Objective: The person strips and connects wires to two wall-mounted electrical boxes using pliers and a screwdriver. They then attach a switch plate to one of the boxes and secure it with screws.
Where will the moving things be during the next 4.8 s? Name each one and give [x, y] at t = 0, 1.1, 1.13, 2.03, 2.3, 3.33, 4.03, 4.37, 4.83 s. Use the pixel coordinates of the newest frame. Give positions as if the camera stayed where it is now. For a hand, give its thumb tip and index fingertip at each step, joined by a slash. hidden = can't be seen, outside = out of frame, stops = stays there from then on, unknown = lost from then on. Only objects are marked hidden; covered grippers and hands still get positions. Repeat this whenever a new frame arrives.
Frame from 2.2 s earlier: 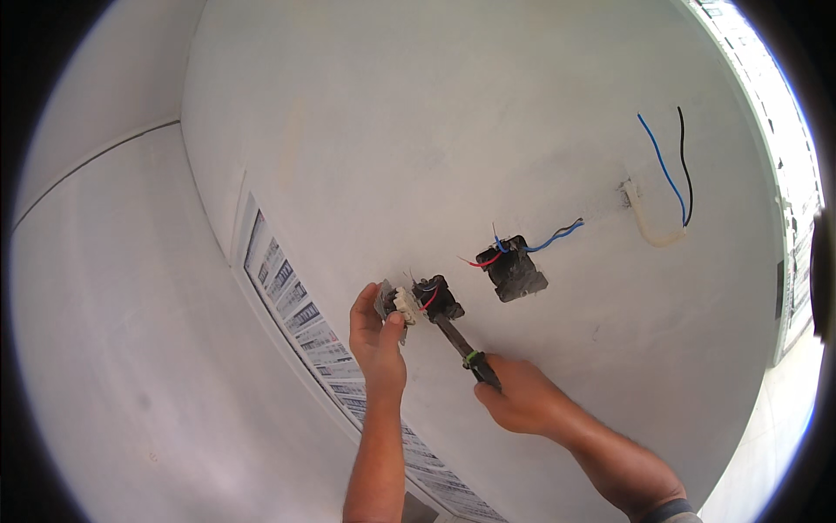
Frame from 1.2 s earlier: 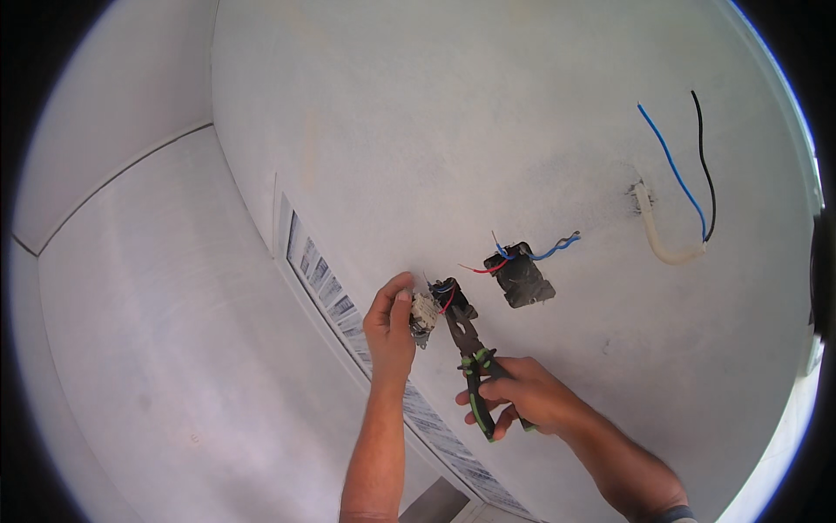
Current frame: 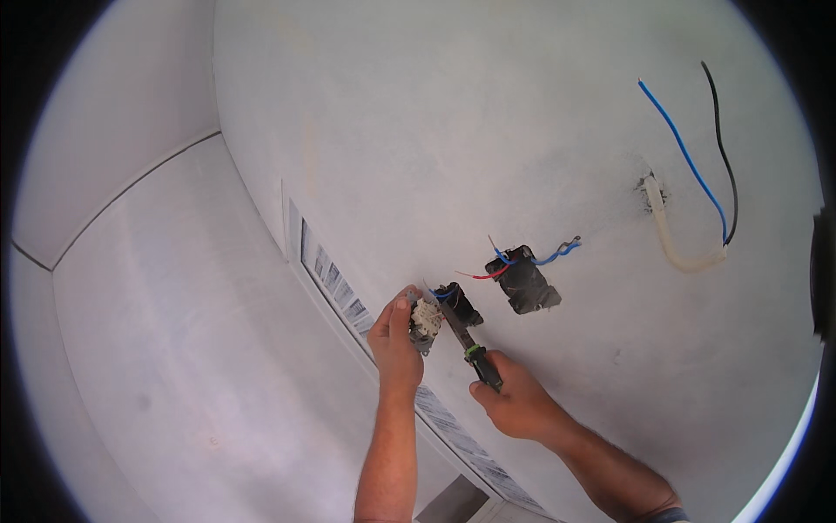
green and black pliers: [473, 352] [481, 349] [480, 350] [465, 345] [465, 344] [467, 334] [472, 344] [462, 342] [494, 346]
white switch module with metal frame: [423, 320] [427, 332] [427, 333] [438, 332] [436, 333] [439, 327] [434, 330] [434, 330] [444, 325]
left hand: [401, 299]/[417, 291] [417, 322]/[409, 292] [418, 323]/[408, 293] [451, 335]/[425, 302] [451, 336]/[423, 302] [459, 340]/[437, 289] [456, 339]/[426, 292] [456, 338]/[428, 295] [464, 340]/[447, 289]
right hand: [472, 387]/[477, 366] [488, 387]/[461, 370] [488, 388]/[461, 371] [473, 368]/[450, 365] [477, 369]/[450, 365] [471, 356]/[455, 357] [482, 370]/[465, 363] [474, 365]/[452, 364] [503, 371]/[496, 365]

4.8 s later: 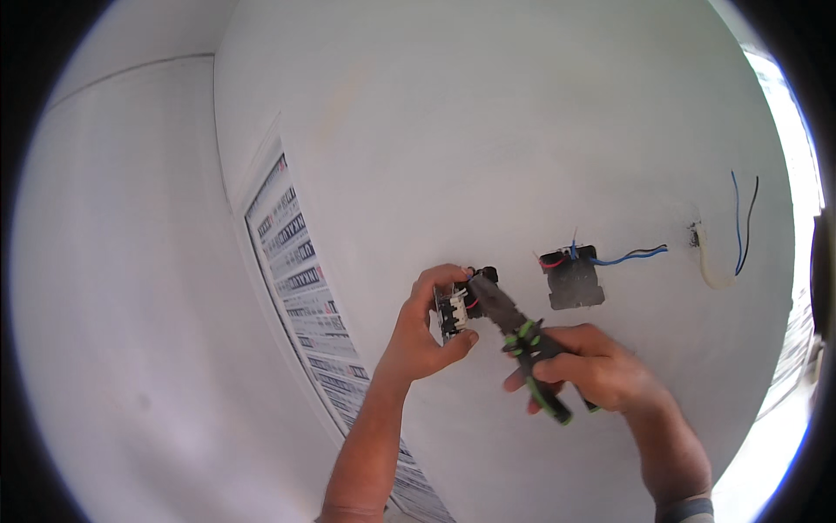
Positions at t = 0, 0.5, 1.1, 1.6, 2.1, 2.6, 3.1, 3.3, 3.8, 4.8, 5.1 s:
green and black pliers: [525, 339] [576, 254] [551, 241] [547, 244] [527, 229] [519, 264] [638, 476] outside [550, 246] [536, 260] [540, 259]
white switch module with metal frame: [449, 312] [466, 305] [475, 299] [473, 301] [475, 303] [477, 303] [485, 298] [480, 297] [485, 298] stops
left hand: [467, 333]/[463, 274] [478, 324]/[475, 272] [483, 324]/[480, 271] [480, 324]/[477, 271] [481, 327]/[477, 267] [484, 330]/[476, 266] [493, 327]/[483, 270] stops
right hand: [540, 364]/[517, 361] [610, 286]/[586, 253] [598, 250]/[552, 211] [588, 253]/[550, 216] [553, 261]/[559, 250] [518, 299]/[544, 295] [638, 495]/[622, 483] outside [559, 291]/[577, 278] [541, 287]/[564, 276] [539, 283]/[564, 276]

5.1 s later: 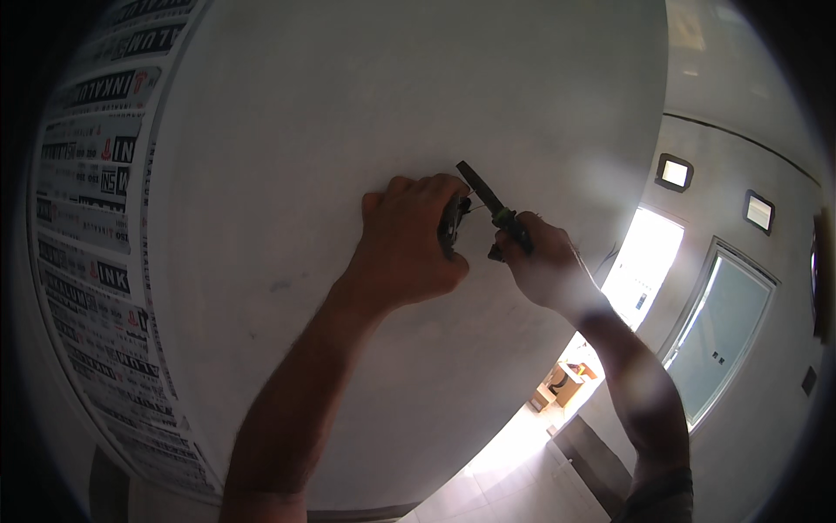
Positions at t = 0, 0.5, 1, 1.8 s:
green and black pliers: [503, 217] [498, 233] stops
right hand: [502, 235]/[509, 238] [501, 266]/[495, 262] [507, 262]/[501, 244] [504, 258]/[501, 238]

